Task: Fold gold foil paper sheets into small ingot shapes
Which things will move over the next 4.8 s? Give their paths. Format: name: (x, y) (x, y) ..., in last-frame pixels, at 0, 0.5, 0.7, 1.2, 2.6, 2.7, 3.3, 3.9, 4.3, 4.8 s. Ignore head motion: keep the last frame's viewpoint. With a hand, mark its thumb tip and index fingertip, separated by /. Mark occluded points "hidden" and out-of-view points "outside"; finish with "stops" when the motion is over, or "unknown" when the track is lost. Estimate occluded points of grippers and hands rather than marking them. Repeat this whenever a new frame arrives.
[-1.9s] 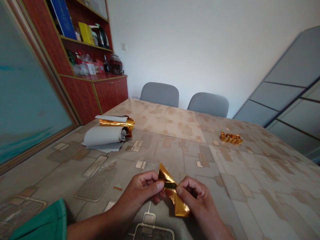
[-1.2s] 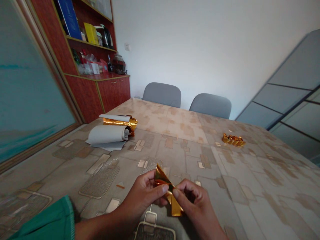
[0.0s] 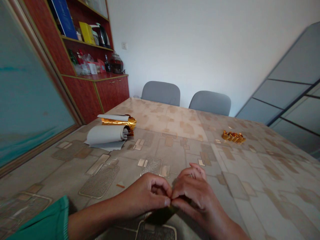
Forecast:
folded gold foil sheet: (163, 213) (166, 182) stops
left hand: (172, 203)/(170, 203) (168, 183)/(166, 176) (167, 182)/(166, 176) (170, 183)/(165, 179) (175, 195)/(175, 191) (175, 196)/(176, 190) (176, 192)/(180, 200) (174, 190)/(175, 201) (174, 190)/(175, 198) (173, 185)/(177, 190)
right hand: (170, 196)/(174, 202) (175, 197)/(163, 186) (178, 193)/(165, 185) (173, 199)/(167, 191) (172, 186)/(178, 198) (171, 185)/(177, 197) (171, 192)/(175, 204) (172, 191)/(176, 200) (172, 190)/(179, 197) (174, 188)/(179, 197)

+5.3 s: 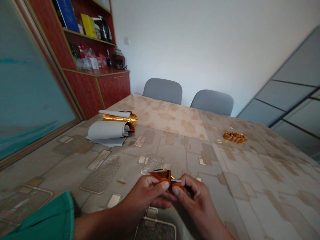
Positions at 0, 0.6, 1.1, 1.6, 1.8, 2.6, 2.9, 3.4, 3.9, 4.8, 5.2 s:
folded gold foil sheet: (167, 179) (166, 177) (166, 179) (167, 179) (165, 180) (172, 177) (167, 173) (171, 193) (175, 187) (172, 184) (170, 184)
left hand: (174, 183)/(174, 190) (173, 185)/(168, 172) (171, 184)/(166, 165) (169, 184)/(164, 162) (171, 187)/(164, 163) (174, 195)/(180, 194) (168, 173)/(164, 177) (171, 184)/(165, 184) (173, 187)/(167, 185) (174, 186)/(164, 185) (175, 188)/(163, 189)
right hand: (173, 186)/(178, 197) (175, 188)/(179, 200) (168, 191)/(173, 201) (176, 185)/(178, 200) (167, 192)/(175, 202) (174, 193)/(174, 197) (189, 175)/(188, 187) (173, 199)/(165, 189) (178, 200)/(172, 194) (179, 210)/(167, 202) (175, 191)/(175, 193)

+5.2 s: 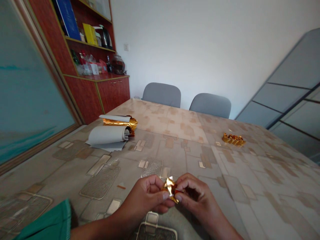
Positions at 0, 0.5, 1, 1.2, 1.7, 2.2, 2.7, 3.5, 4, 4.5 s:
folded gold foil sheet: (170, 188) (178, 196) (176, 196) (174, 195) (174, 199) (172, 191) (173, 191) stops
left hand: (176, 192)/(164, 193) (175, 185)/(166, 189) (176, 191)/(167, 196) (175, 194)/(165, 197) (175, 192)/(167, 195) (175, 189)/(165, 195) (176, 193)/(166, 196) (175, 194)/(171, 197) (175, 193)/(170, 195) (175, 194)/(170, 195)
right hand: (175, 194)/(176, 197) (180, 205)/(175, 193) (189, 209)/(182, 211) (182, 207)/(181, 212) (177, 216)/(171, 216) (175, 203)/(179, 209) (173, 196)/(181, 201) (173, 194)/(177, 202) (169, 195)/(175, 201) (174, 194)/(177, 199)

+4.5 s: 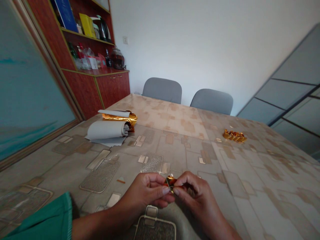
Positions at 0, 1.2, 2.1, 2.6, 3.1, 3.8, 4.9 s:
folded gold foil sheet: (171, 183) (171, 183) (170, 183) (168, 175) (171, 180) (172, 179) (173, 183)
left hand: (175, 189)/(169, 189) (175, 186)/(166, 189) (175, 183)/(168, 186) (171, 176)/(165, 177) (174, 180)/(167, 185) (174, 180)/(169, 183) (171, 174)/(169, 179)
right hand: (173, 188)/(176, 194) (174, 186)/(179, 193) (174, 185)/(174, 199) (173, 186)/(175, 194) (174, 187)/(176, 201) (178, 187)/(174, 178) (180, 191)/(179, 192)

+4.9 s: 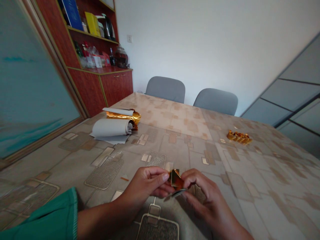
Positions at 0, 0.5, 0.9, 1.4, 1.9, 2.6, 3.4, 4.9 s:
folded gold foil sheet: (176, 183) (176, 185) (175, 192) (174, 190) (173, 184) (175, 180) stops
left hand: (174, 174)/(172, 179) (175, 173)/(172, 180) (176, 176)/(171, 184) (177, 179)/(171, 189) (175, 177)/(170, 185) (175, 176)/(170, 182) (174, 185)/(178, 187) (177, 178)/(170, 182)
right hand: (184, 191)/(182, 192) (176, 201)/(169, 202) (177, 205)/(168, 203) (174, 207)/(167, 203) (173, 201)/(168, 201) (179, 195)/(179, 197) (179, 185)/(183, 191) (183, 179)/(181, 186)

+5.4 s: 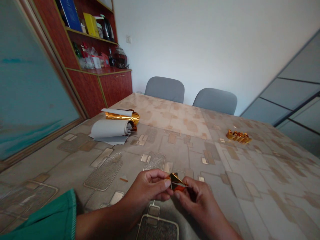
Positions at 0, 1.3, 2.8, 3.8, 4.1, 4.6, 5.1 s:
folded gold foil sheet: (177, 183) (180, 179) (177, 179) (181, 188) (178, 192) (177, 196) (177, 210)
left hand: (177, 180)/(172, 184) (173, 175)/(167, 178) (177, 180)/(168, 181) (179, 183)/(175, 188) (178, 181)/(172, 188) (177, 185)/(171, 189) (176, 196)/(173, 190)
right hand: (173, 192)/(177, 199) (180, 183)/(182, 198) (176, 185)/(177, 200) (177, 189)/(180, 207) (191, 179)/(181, 194) (184, 188)/(173, 192) (186, 196)/(173, 206)

